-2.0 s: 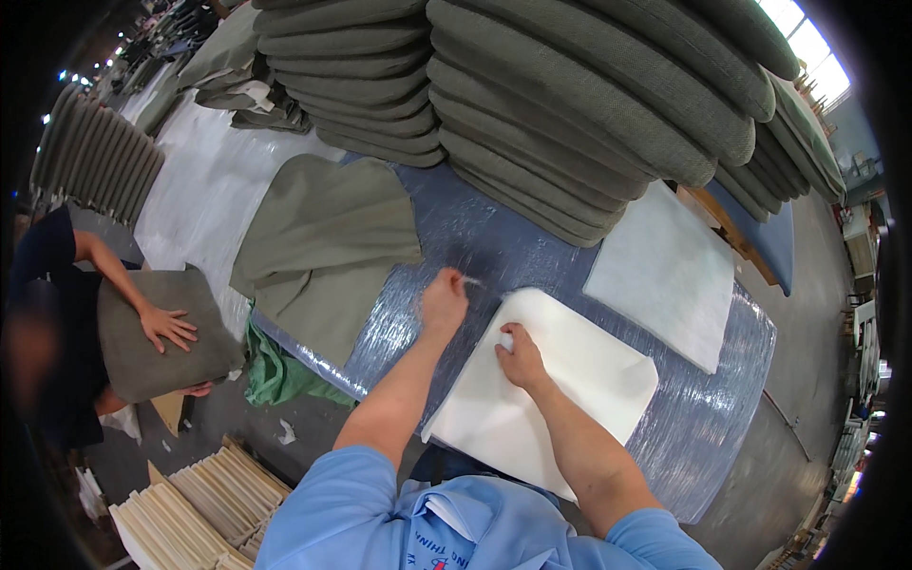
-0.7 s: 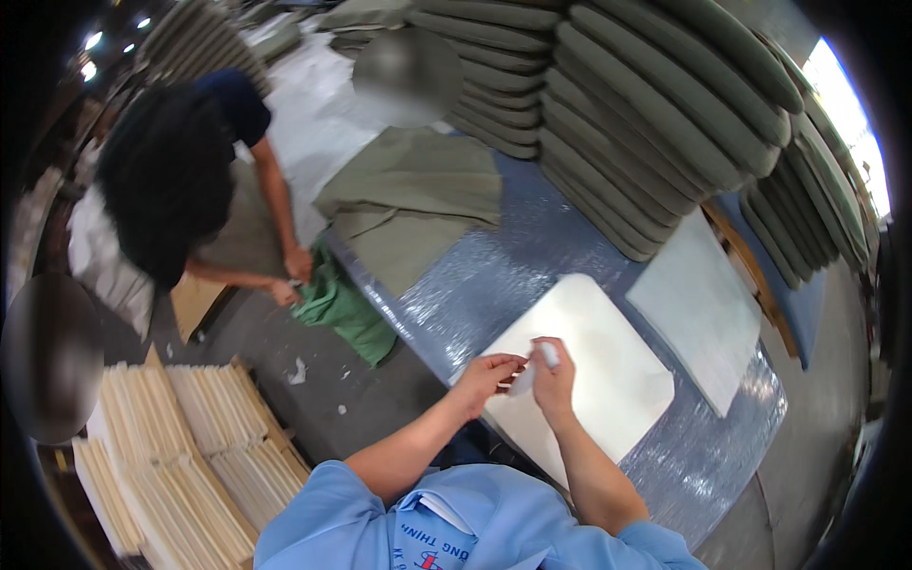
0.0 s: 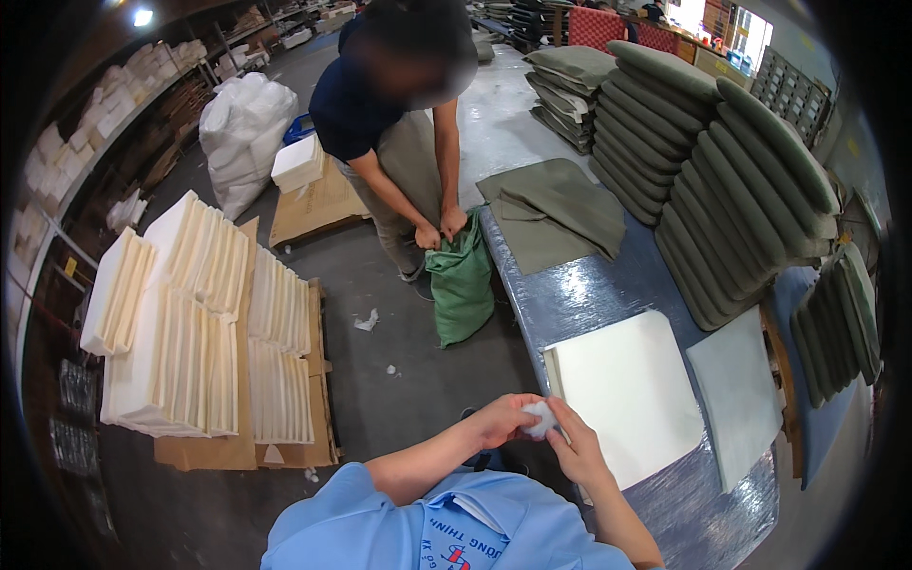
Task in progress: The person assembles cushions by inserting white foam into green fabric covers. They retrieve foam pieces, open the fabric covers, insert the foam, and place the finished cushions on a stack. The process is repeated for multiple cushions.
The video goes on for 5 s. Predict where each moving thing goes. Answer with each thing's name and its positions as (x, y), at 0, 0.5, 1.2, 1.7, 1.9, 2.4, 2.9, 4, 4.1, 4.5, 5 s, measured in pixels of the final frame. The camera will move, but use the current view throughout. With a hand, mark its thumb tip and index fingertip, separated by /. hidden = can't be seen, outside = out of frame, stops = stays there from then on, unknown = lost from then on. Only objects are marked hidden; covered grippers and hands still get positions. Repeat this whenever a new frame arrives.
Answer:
small wad of white fiber: (539, 419) (457, 406) (454, 251) hidden hidden hidden hidden hidden hidden hidden hidden
green fabric cushion cover: (559, 202) (559, 202) (559, 202) (559, 202) (559, 202) (559, 202) (559, 202) (564, 205) (560, 205) (551, 184) (591, 217)
left hand: (541, 422)/(554, 403) (454, 416)/(460, 363) (375, 349)/(374, 348) (384, 455)/(386, 463) (364, 428)/(365, 431) (343, 400)/(345, 399) (535, 357)/(539, 345) (614, 253)/(604, 246) (609, 251)/(601, 248) (583, 148)/(579, 150) (613, 85)/(611, 90)
right hand: (548, 433)/(553, 401) (463, 418)/(456, 398) (460, 246)/(457, 245) (452, 278)/(454, 280) (455, 261)/(455, 261) (511, 388)/(532, 375) (670, 435)/(688, 441) (689, 424)/(703, 428) (689, 424)/(703, 429) (689, 415)/(703, 422) (693, 376)/(730, 352)

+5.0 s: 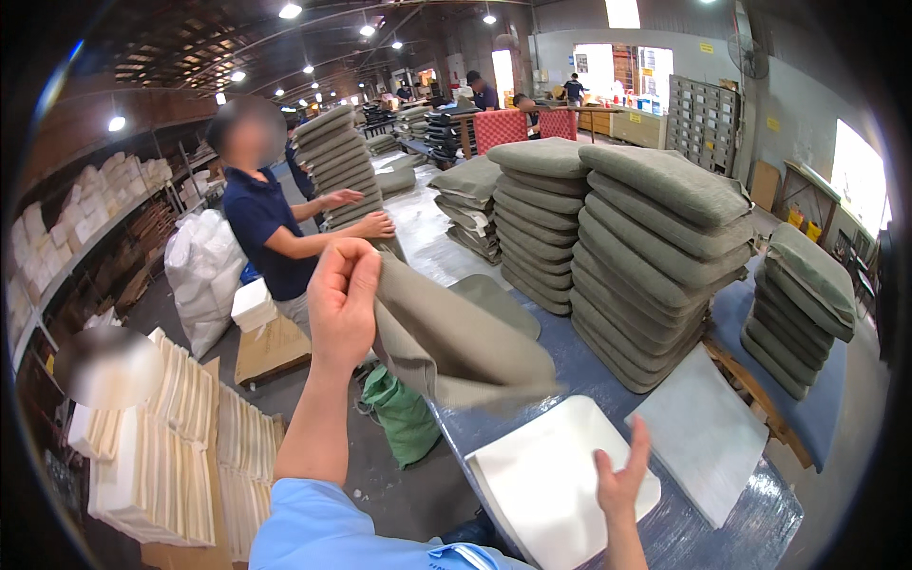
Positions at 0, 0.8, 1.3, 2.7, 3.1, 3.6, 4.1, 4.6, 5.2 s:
green fabric cushion cover: (453, 342) (358, 526) outside outside outside outside outside outside outside
left hand: (374, 256)/(376, 259) (278, 508)/(294, 503) outside outside outside outside outside outside outside
right hand: (598, 455)/(636, 420) (375, 568)/(365, 562) (355, 557)/(348, 550) outside outside outside/(414, 561) outside/(427, 560) outside outside

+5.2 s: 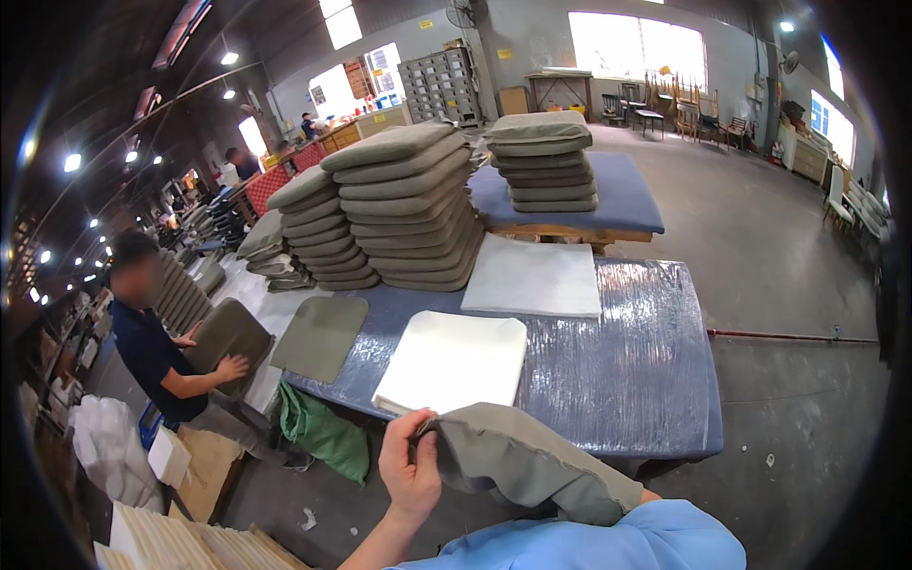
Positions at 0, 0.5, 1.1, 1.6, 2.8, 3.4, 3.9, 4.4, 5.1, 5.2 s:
green fabric cushion cover: (524, 463) (587, 379) (588, 368) (568, 335) (586, 342) (564, 356) (565, 382) (543, 379) (501, 441) (485, 461)
left hand: (436, 438)/(426, 415) (534, 357)/(527, 349) (522, 330)/(525, 323) (591, 400)/(592, 352) (500, 357)/(481, 362) (520, 392)/(531, 391) (562, 360)/(563, 356) (524, 387)/(524, 378) (534, 477)/(529, 450) (499, 494)/(488, 473)
right hand: (450, 408)/(443, 396) (541, 368)/(532, 361) (569, 346)/(563, 340) (584, 334)/(578, 330) (621, 302)/(618, 295) (636, 301)/(631, 297) (589, 377)/(592, 335) (545, 339)/(546, 329) (489, 447)/(480, 435) (485, 450)/(471, 441)

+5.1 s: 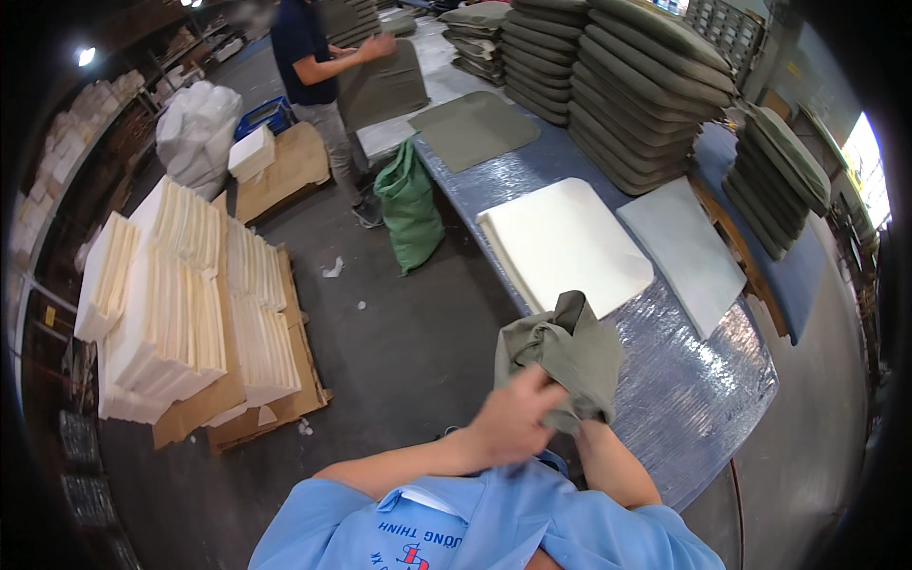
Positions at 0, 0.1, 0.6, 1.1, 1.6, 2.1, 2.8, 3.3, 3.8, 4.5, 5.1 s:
green fabric cushion cover: (561, 359) (532, 363) (475, 392) (415, 394) (378, 356) (458, 395) (555, 293) (520, 273) (427, 278) (425, 344) (488, 315)
left hand: (554, 420)/(575, 394) (514, 406)/(526, 378) (435, 409)/(455, 402) (319, 356)/(335, 355) (379, 373)/(393, 347) (417, 410)/(394, 364) (526, 251)/(536, 260) (449, 172)/(469, 178) (358, 191)/(379, 187) (313, 356)/(322, 356) (395, 324)/(393, 320)
right hand: (547, 352)/(548, 333) (542, 352)/(538, 331) (466, 402)/(470, 375) (515, 398)/(526, 373) (408, 398)/(408, 339) (428, 382)/(409, 363) (590, 257)/(595, 212) (555, 252)/(548, 205) (492, 291)/(486, 290) (514, 271)/(523, 263) (560, 231)/(555, 228)

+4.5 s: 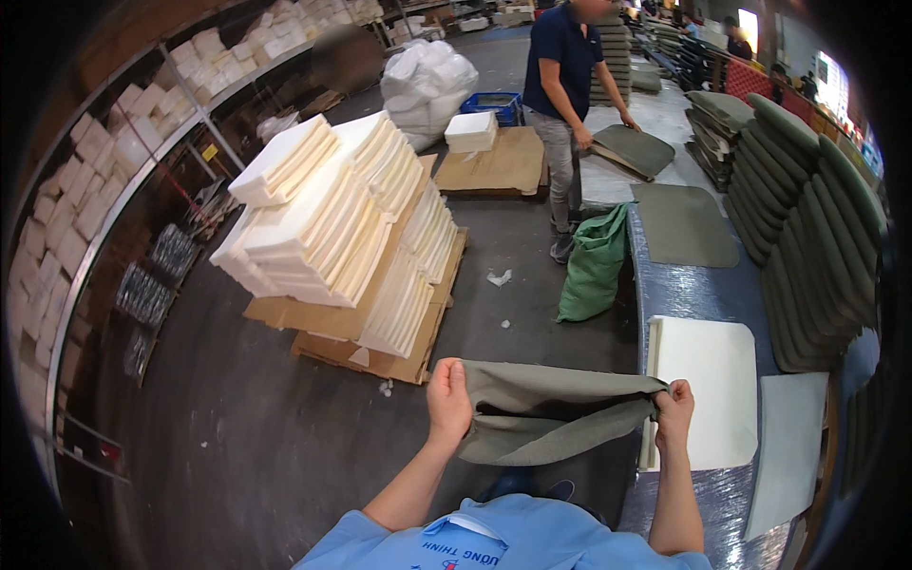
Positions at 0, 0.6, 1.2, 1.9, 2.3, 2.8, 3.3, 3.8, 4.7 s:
green fabric cushion cover: (553, 410) (619, 421) (666, 403) (533, 451) (497, 407) (527, 481) (488, 431) (506, 464) (567, 450)
left hand: (457, 362)/(464, 365) (550, 389)/(550, 383) (536, 411)/(559, 366) (418, 444)/(436, 426) (355, 411)/(371, 383) (403, 487)/(404, 478) (403, 485)/(403, 480) (413, 466)/(430, 449) (461, 374)/(470, 365)
right hand: (658, 392)/(669, 390) (713, 380)/(711, 373) (760, 331)/(760, 313) (610, 451)/(604, 436) (592, 380)/(578, 361) (561, 484)/(551, 481) (569, 435)/(559, 425) (597, 454)/(584, 441) (622, 495)/(615, 491)

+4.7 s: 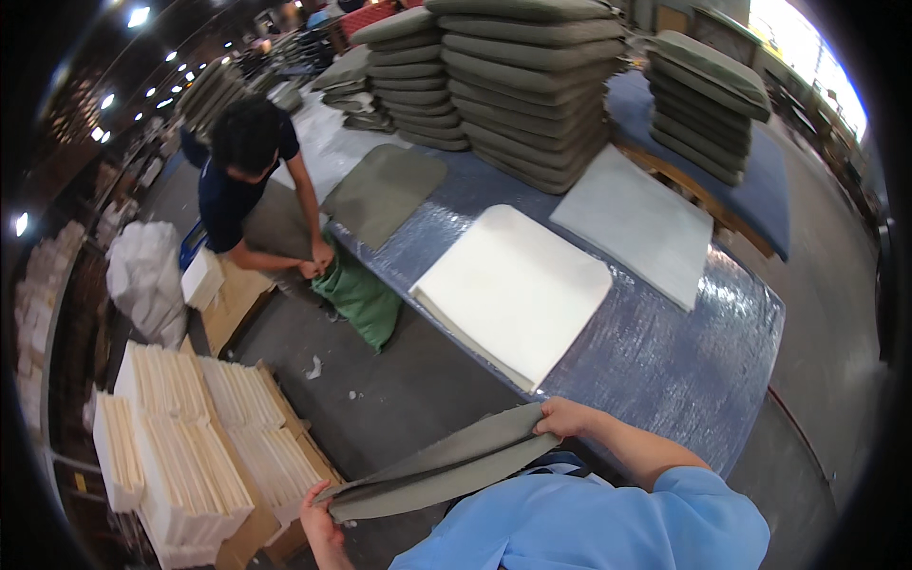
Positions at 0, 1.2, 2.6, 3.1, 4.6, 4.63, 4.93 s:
green fabric cushion cover: (442, 465) (690, 411) (697, 417) stops
thin white batting sheet: (637, 224) (637, 224) (652, 216) (631, 202) (323, 233) (316, 244) (325, 333)
left hand: (327, 493)/(325, 482) (567, 388)/(573, 389) (656, 273)/(656, 258) (613, 171)/(606, 177) (211, 109)/(226, 98) (197, 134)/(214, 119) (188, 288)/(198, 274)
right hand: (533, 432)/(526, 434) (705, 474)/(704, 473) (665, 256)/(663, 258) (634, 291)/(647, 279) (499, 319)/(519, 275) (486, 323)/(507, 278) (421, 367)/(422, 337)

